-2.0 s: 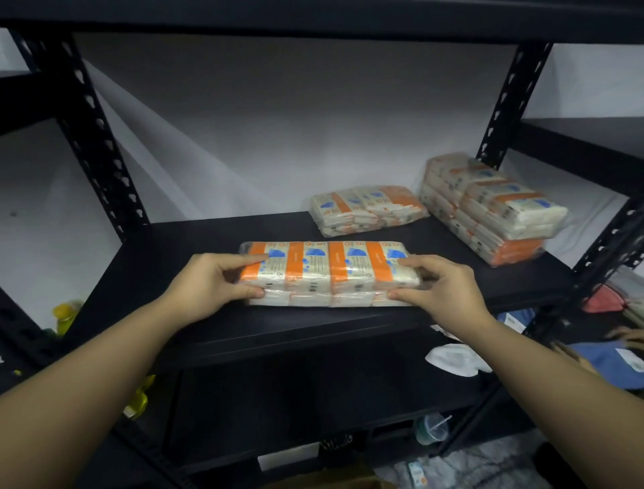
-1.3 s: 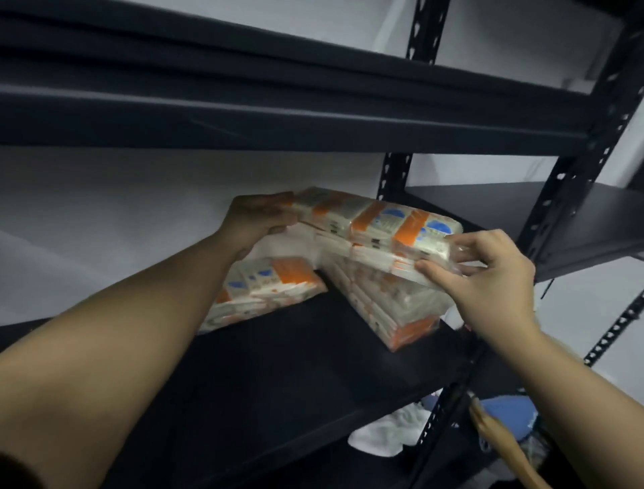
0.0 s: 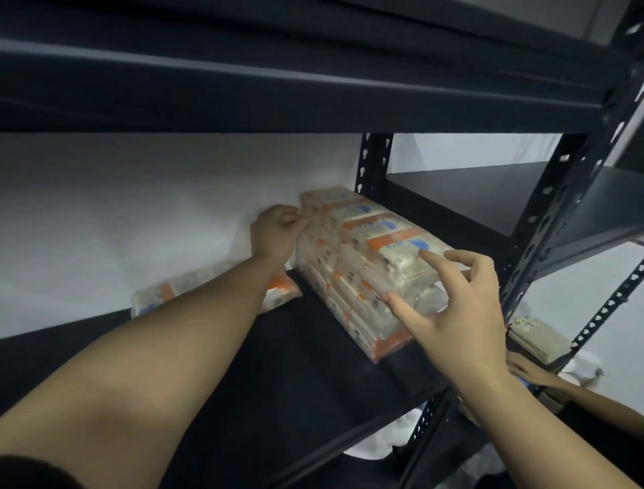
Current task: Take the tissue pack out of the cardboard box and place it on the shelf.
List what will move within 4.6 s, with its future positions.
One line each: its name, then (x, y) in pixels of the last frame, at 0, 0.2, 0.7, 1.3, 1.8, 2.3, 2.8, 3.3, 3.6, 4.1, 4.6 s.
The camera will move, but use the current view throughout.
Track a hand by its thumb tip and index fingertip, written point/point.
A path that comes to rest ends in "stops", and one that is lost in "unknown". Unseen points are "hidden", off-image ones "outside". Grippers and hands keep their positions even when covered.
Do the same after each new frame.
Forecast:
white tissue pack with orange end: (206, 282) (206, 282) (206, 282) (206, 282) (219, 308) (249, 400) (275, 277) (377, 199) (383, 201) (372, 196) (378, 203)
left hand: (307, 219)/(299, 213) (314, 242)/(304, 237) (379, 326)/(339, 276) (370, 331)/(339, 285) (242, 320)/(215, 283) (219, 430)/(222, 336) (213, 287)/(162, 241) (338, 205)/(323, 182) (349, 200)/(337, 178) (338, 191)/(331, 181) (338, 273)/(315, 252)
right hand: (388, 299)/(420, 255) (395, 311)/(439, 259) (393, 329)/(448, 272) (392, 336)/(441, 280) (383, 365)/(417, 317) (278, 430)/(301, 342) (313, 341)/(336, 262) (407, 225)/(429, 185) (406, 214)/(426, 188) (381, 212)/(404, 189) (385, 290)/(436, 212)

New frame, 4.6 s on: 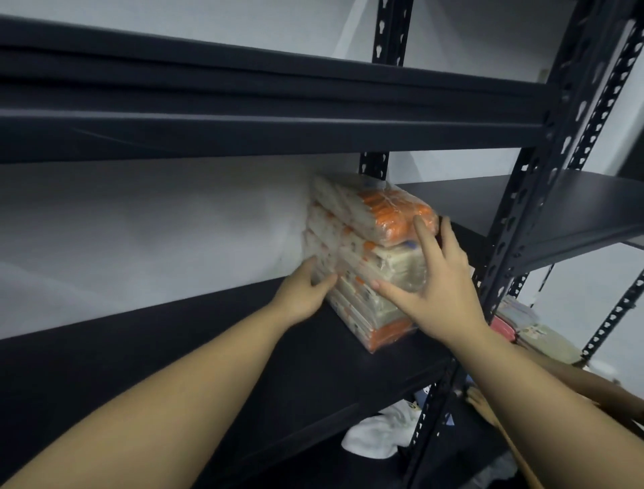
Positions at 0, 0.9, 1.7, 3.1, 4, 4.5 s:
left hand: (337, 272)/(318, 255) (357, 337)/(324, 291) (385, 337)/(359, 315) (400, 300)/(375, 275) (389, 295)/(375, 284) (396, 285)/(364, 274)
right hand: (373, 282)/(416, 216) (393, 345)/(425, 292) (405, 329)/(425, 284) (417, 288)/(438, 253) (416, 286)/(417, 265) (420, 273)/(435, 245)

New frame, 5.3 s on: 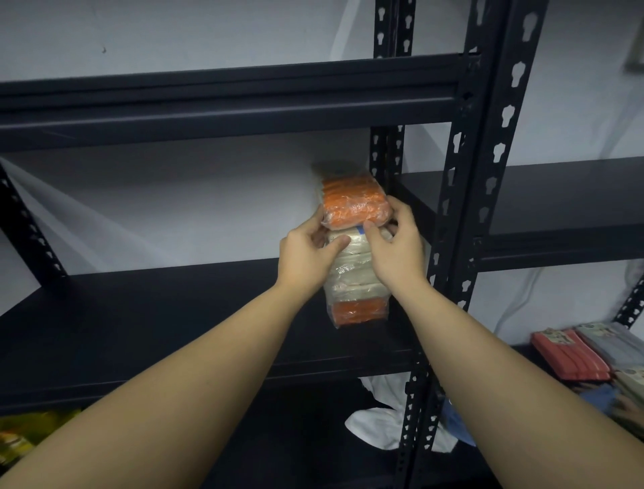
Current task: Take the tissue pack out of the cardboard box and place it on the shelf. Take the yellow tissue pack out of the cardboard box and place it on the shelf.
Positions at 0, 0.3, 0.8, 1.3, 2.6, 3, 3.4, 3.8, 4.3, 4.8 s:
left hand: (348, 239)/(335, 207) (350, 238)/(336, 207) (327, 258)/(301, 223) (246, 343)/(244, 324) outside outside outside outside outside outside
right hand: (368, 222)/(384, 197) (369, 221)/(385, 194) (355, 249)/(383, 205) (278, 338)/(289, 309) outside outside outside outside outside outside

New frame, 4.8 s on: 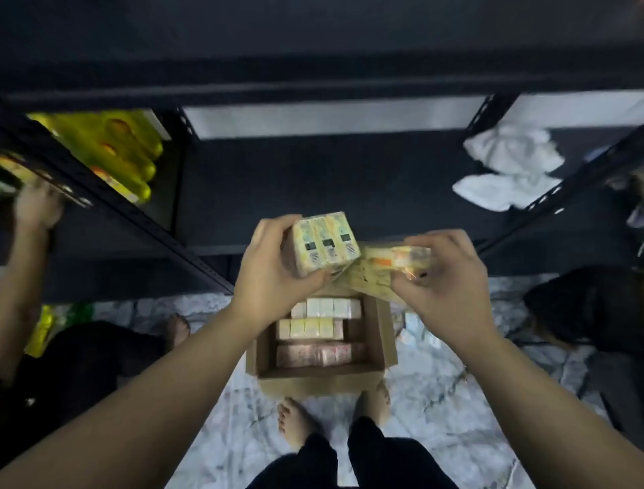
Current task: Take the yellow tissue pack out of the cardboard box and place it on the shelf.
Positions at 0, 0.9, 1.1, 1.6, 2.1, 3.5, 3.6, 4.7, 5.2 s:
yellow tissue pack: (324, 247) outside outside outside outside outside outside stops
yellow tissue pack: (387, 268) hidden outside outside outside outside outside outside outside

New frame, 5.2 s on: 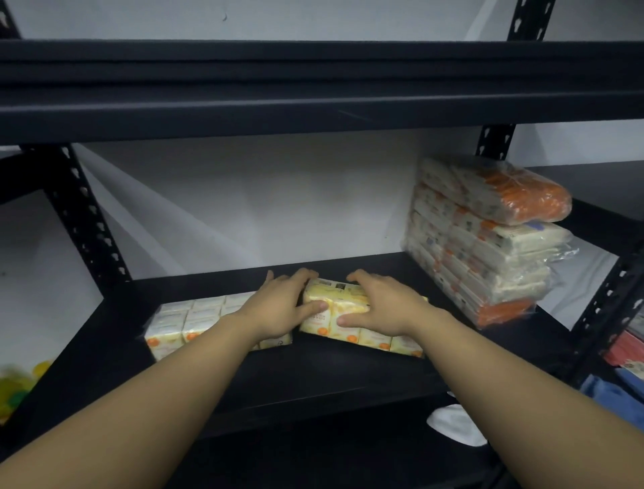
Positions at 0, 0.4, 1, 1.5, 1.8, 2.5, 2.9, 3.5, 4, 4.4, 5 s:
yellow tissue pack: (216, 325) (216, 325) (216, 325) (222, 324) (218, 328) (224, 286) (231, 266) (227, 257) stops
yellow tissue pack: (362, 318) (350, 279) (359, 319) (356, 317) (345, 314) (331, 298) (329, 296) (289, 297) (227, 294) (219, 290) (221, 287)
left hand: (324, 302)/(317, 275) (352, 296)/(332, 258) (366, 325)/(362, 287) (279, 332)/(263, 281) (255, 346)/(249, 292) (256, 294)/(241, 264) (258, 274)/(242, 245) (179, 301)/(161, 283) (174, 309)/(166, 304) (166, 308)/(167, 308) (166, 304)/(169, 305)
right hand: (337, 321)/(347, 279) (351, 264)/(373, 238) (374, 313)/(377, 285) (329, 332)/(338, 284) (305, 337)/(316, 290) (293, 316)/(308, 280) (294, 316)/(309, 280) (251, 320)/(269, 280) (190, 315)/(212, 272) (181, 312)/(205, 269) (184, 307)/(208, 259)

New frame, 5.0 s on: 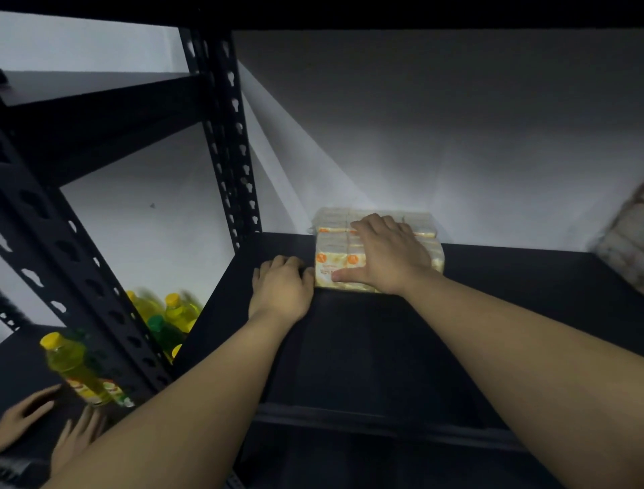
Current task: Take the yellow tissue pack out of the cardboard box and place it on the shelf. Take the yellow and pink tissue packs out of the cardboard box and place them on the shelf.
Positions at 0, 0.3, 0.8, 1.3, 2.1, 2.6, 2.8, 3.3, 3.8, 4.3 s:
yellow tissue pack: (378, 262) (377, 264) (375, 268) (376, 267) (407, 302) hidden hidden hidden hidden hidden
left hand: (307, 267)/(304, 268) (317, 267)/(319, 261) (325, 275)/(315, 238) (325, 276)/(294, 240) outside/(385, 481) outside outside outside outside outside
right hand: (332, 276)/(354, 224) (330, 280)/(350, 222) (411, 286)/(435, 259) (414, 283)/(434, 275) outside outside outside outside outside outside

